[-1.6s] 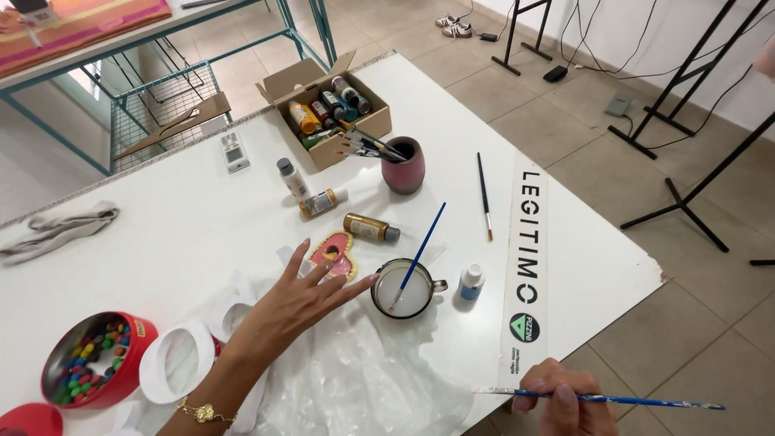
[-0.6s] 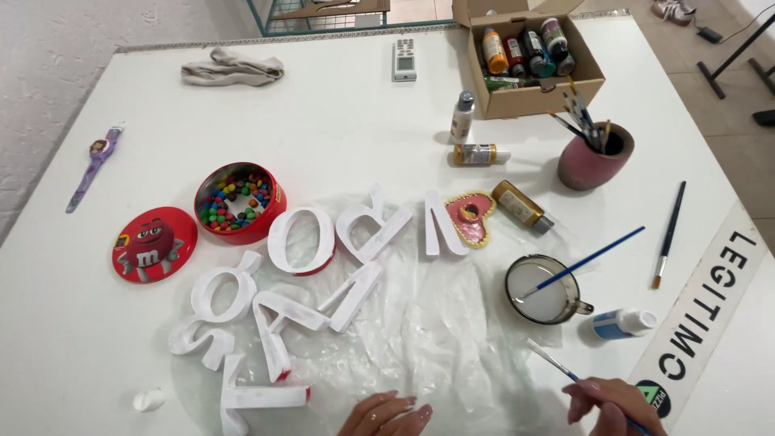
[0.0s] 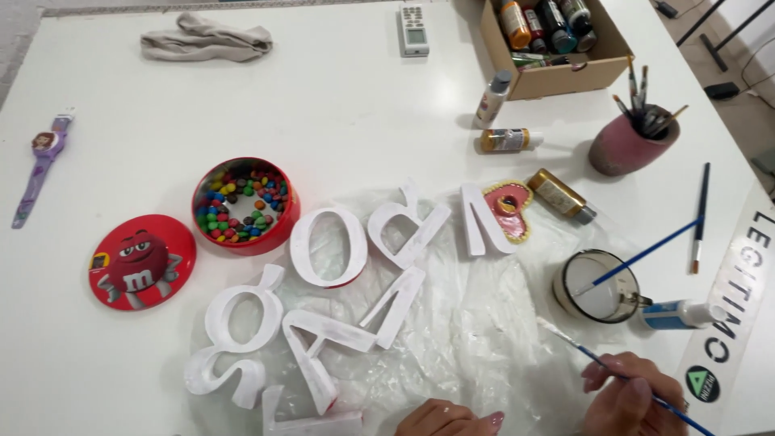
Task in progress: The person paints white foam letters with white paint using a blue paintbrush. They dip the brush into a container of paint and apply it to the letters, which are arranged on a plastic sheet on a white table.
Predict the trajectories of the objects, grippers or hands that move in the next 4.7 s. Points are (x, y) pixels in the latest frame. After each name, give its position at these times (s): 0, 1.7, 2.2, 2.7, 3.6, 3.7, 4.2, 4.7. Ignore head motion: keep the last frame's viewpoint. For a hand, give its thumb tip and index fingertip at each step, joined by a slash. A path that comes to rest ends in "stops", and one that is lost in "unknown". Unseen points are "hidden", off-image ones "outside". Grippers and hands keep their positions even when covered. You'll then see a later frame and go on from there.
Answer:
blue paintbrush with white paint smears: (630, 381) (275, 270) (242, 274) (330, 223) (429, 300) (450, 305) (578, 367) (578, 399)
white foam letter V: (395, 304) (395, 304) (395, 304) (395, 304) (401, 300) (421, 301) (499, 352) (494, 378)
right hand: (644, 382)/(622, 368) (271, 279)/(258, 277) (257, 262)/(237, 282) (307, 258)/(328, 263) (370, 351)/(404, 312) (386, 348)/(420, 312) (480, 435)/(553, 374) outside/(547, 405)

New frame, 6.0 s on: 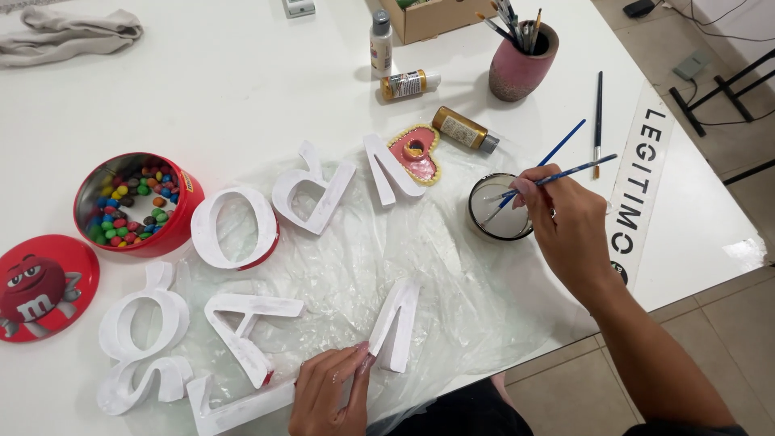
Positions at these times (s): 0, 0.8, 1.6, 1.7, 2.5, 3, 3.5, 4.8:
blue paintbrush with white paint smears: (549, 179) (527, 313) (459, 299) (450, 307) (442, 298) (456, 274) (576, 193) (462, 261)
white foam letter V: (396, 323) (383, 331) (377, 331) (377, 330) (378, 326) (382, 322) stops
left hand: (369, 352)/(368, 349) (361, 371)/(338, 348) outside outside (381, 431)/(358, 425) (388, 429)/(354, 431) (396, 424)/(364, 414) (399, 426)/(364, 410)
right hand: (523, 183)/(520, 189) (488, 304)/(478, 303) (438, 305)/(428, 307) (427, 313)/(418, 317) (418, 310)/(410, 311) (427, 288)/(420, 292) (556, 181)/(551, 195) (442, 273)/(431, 282)

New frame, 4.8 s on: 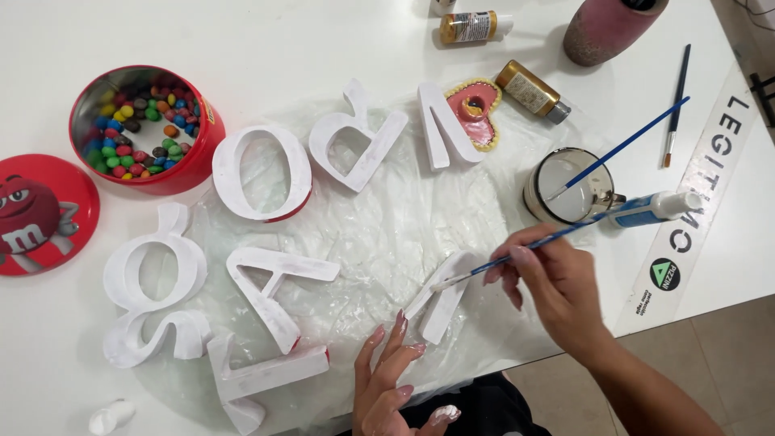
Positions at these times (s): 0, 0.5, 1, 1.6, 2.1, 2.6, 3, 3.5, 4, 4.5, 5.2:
blue paintbrush with white paint smears: (542, 240) (541, 240) (572, 227) (564, 233) (576, 228) (560, 233) (580, 229) (573, 240) (592, 227) (580, 244) (571, 234)
left hand: (450, 410)/(412, 389) (452, 407)/(414, 396) (456, 407)/(417, 393) (462, 405)/(424, 389) (463, 408)/(424, 390) (465, 409)/(426, 385) (462, 410)/(426, 385) (463, 410)/(428, 383) (463, 409)/(429, 386) (466, 408)/(430, 381) (467, 407)/(427, 390)
right hand: (517, 250)/(498, 258) (509, 251)/(491, 264) (540, 230)/(526, 239) (535, 238)/(520, 244) (551, 231)/(533, 236) (528, 242)/(512, 246) (553, 230)/(534, 236) (544, 247)/(525, 252) (564, 226)/(545, 233) (550, 251)/(527, 259) (538, 244)/(517, 256)

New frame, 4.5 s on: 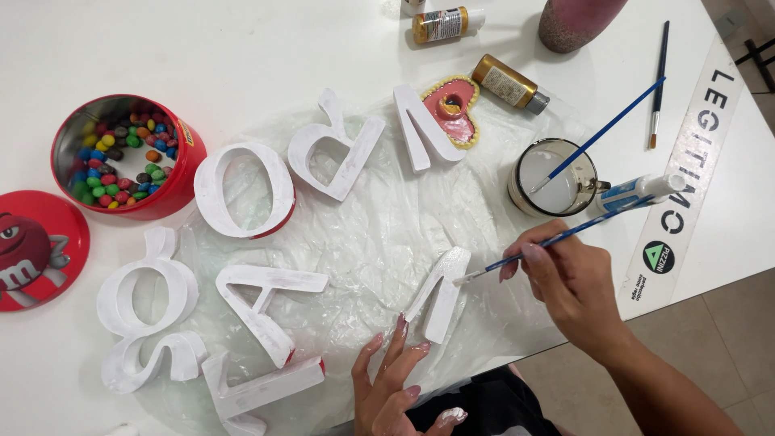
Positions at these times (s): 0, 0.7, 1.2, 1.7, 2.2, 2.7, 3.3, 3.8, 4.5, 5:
blue paintbrush with white paint smears: (561, 237) (551, 228) (554, 358) (520, 380) (522, 381) (539, 379) (539, 376) (534, 373) (540, 368) (566, 369)
left hand: (459, 409)/(420, 386) (460, 408)/(419, 394) (445, 399)/(414, 401) (435, 393)/(411, 403) (438, 393)/(413, 402) stops
right hand: (531, 246)/(511, 255) (519, 241)/(501, 253) (523, 350)/(512, 342) (499, 371)/(488, 366) (505, 369)/(488, 365) (523, 365)/(504, 369) (522, 359)/(502, 362) (519, 364)/(494, 355) (517, 353)/(492, 350) (537, 350)/(511, 349)

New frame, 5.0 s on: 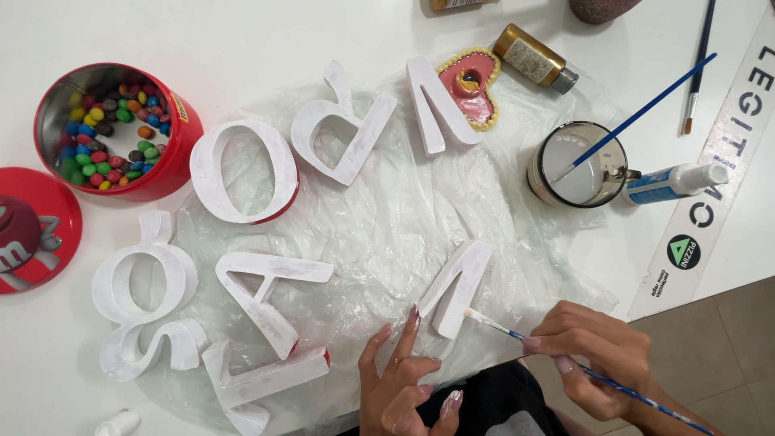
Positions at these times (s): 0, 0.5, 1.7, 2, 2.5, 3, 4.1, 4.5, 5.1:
blue paintbrush with white paint smears: (589, 372) (567, 358) (640, 329) (700, 202) (695, 185) (574, 354) (581, 343) (605, 342) (615, 333)
right hand: (557, 350)/(528, 347) (542, 342)/(523, 329) (617, 320)/(608, 309) (679, 179)/(654, 178) (652, 150)/(630, 156) (538, 335)/(523, 325) (533, 319)/(515, 310) (550, 313)/(529, 307) (558, 304)/(538, 298)

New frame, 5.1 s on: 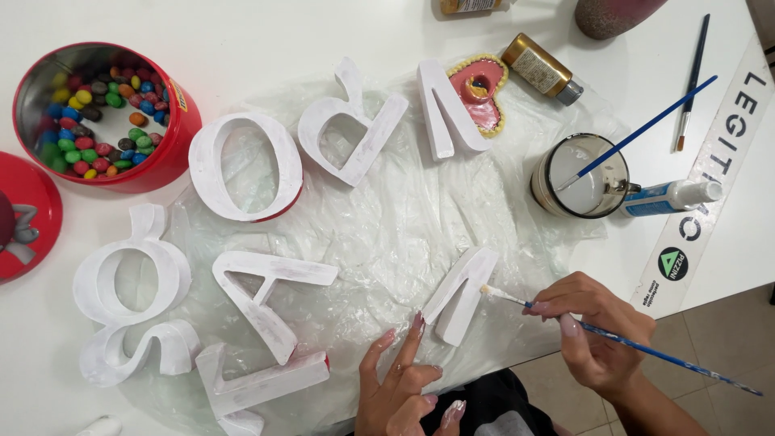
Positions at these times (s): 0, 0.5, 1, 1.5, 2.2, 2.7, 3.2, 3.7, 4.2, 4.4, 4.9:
blue paintbrush with white paint smears: (619, 340) (610, 333) (605, 327) (601, 317) (609, 323) (528, 384) (570, 330) (560, 317) (589, 323) (595, 306) (583, 331)
left hand: (457, 399)/(427, 415) (454, 402)/(429, 412) (452, 403)/(426, 420) (445, 399)/(422, 427) (440, 403)/(423, 427) (440, 404)/(421, 425) (450, 405)/(425, 425) stops
right hand: (563, 311)/(542, 305) (556, 306)/(535, 297) (555, 299)/(537, 289) (571, 294)/(556, 286) (577, 298)/(558, 289) (531, 381)/(517, 375) (520, 340)/(503, 336) (506, 327)/(494, 331) (536, 323)/(521, 323) (534, 305)/(521, 306) (529, 334)/(512, 335)

